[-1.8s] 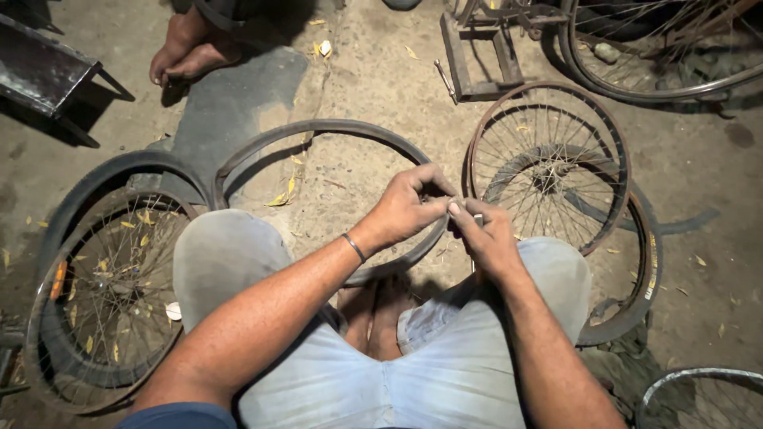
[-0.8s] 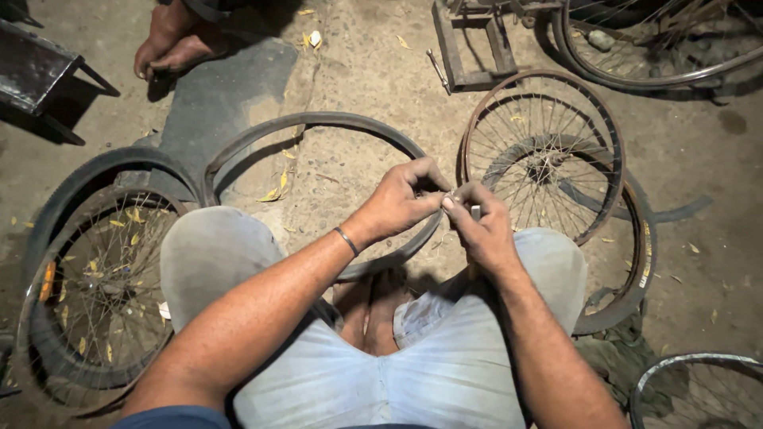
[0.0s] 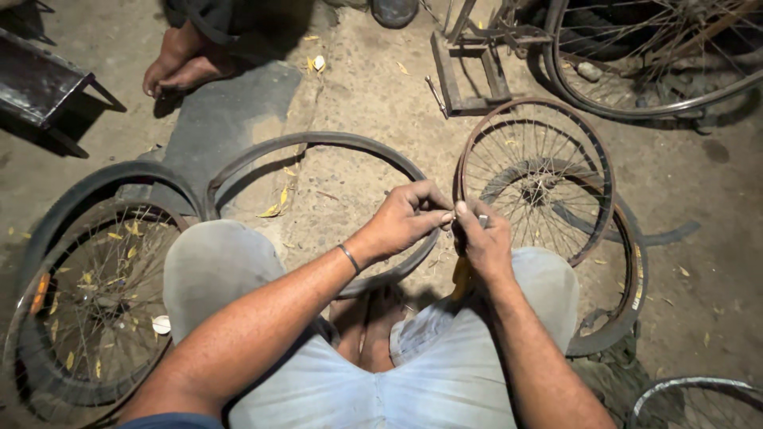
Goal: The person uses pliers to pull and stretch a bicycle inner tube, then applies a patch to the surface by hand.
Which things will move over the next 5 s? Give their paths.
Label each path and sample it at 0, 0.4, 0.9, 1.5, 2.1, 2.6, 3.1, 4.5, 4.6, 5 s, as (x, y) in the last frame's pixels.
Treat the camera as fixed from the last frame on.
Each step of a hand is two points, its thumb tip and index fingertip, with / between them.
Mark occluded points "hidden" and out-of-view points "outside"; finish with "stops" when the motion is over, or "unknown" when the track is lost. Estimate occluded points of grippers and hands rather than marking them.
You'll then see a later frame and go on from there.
grey bicycle inner tube: (320, 138) (317, 141) (327, 136) (327, 137) (324, 139) (322, 136) (343, 137) (385, 265) stops
left hand: (451, 215)/(449, 211) (448, 220)/(447, 215) (448, 212)/(445, 211) (451, 213)/(445, 214) (449, 215)/(442, 214) (448, 215)/(442, 213) (418, 182)/(430, 182) (436, 197)/(434, 201) (429, 191)/(436, 199) (440, 204)/(435, 211)
right hand: (462, 206)/(459, 221) (460, 208)/(449, 218) (461, 206)/(457, 214) (461, 205)/(450, 218) (460, 204)/(449, 217) (461, 203)/(450, 217) (440, 212)/(444, 204) (452, 199)/(457, 194) (446, 204)/(449, 198) (449, 195)/(449, 201)

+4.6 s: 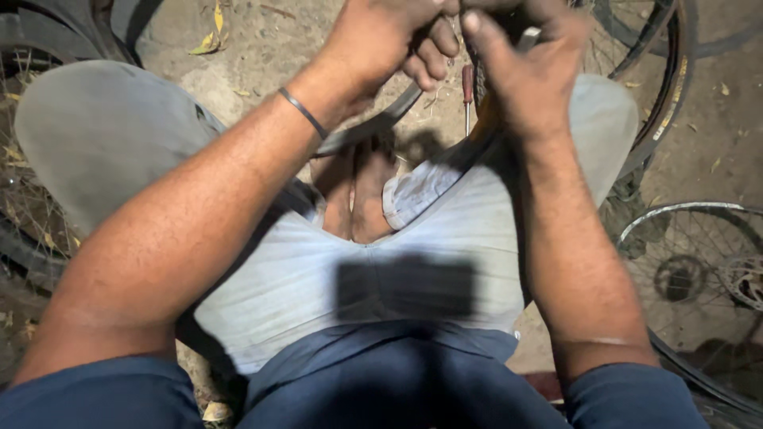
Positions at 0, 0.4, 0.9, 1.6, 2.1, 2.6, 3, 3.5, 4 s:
grey bicycle inner tube: (372, 125) (367, 130) (361, 126) outside outside outside outside outside outside
left hand: outside/(446, 16) (453, 24)/(444, 38) (460, 34)/(453, 28) (460, 55)/(440, 77) (455, 59)/(440, 61) (453, 67)/(448, 56) (455, 72)/(447, 65) (451, 72)/(445, 56) (445, 60)/(432, 86)
right hand: (464, 23)/(470, 11) (470, 6)/(467, 19) outside/(478, 14) (475, 29)/(472, 47) (469, 35)/(469, 55) (468, 35)/(471, 63) (472, 34)/(475, 59) (464, 34)/(462, 62) (465, 30)/(460, 52)

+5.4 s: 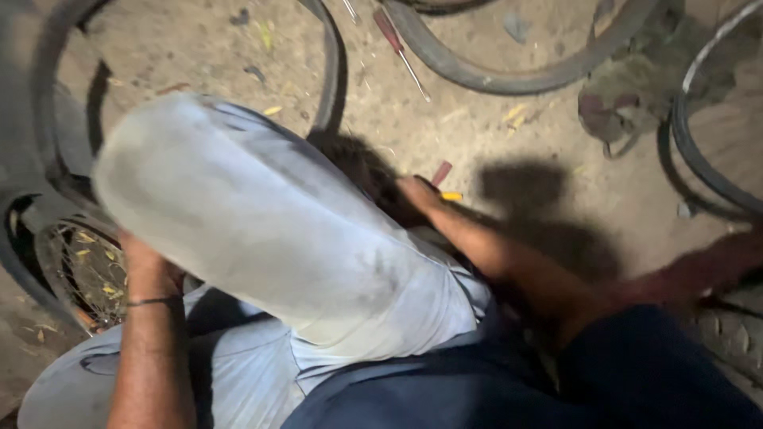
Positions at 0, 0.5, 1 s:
yellow-handled pliers: (444, 197) (425, 203) (407, 210)
right hand: (391, 203)/(394, 198) (398, 199)/(392, 192) (482, 134)/(483, 130)

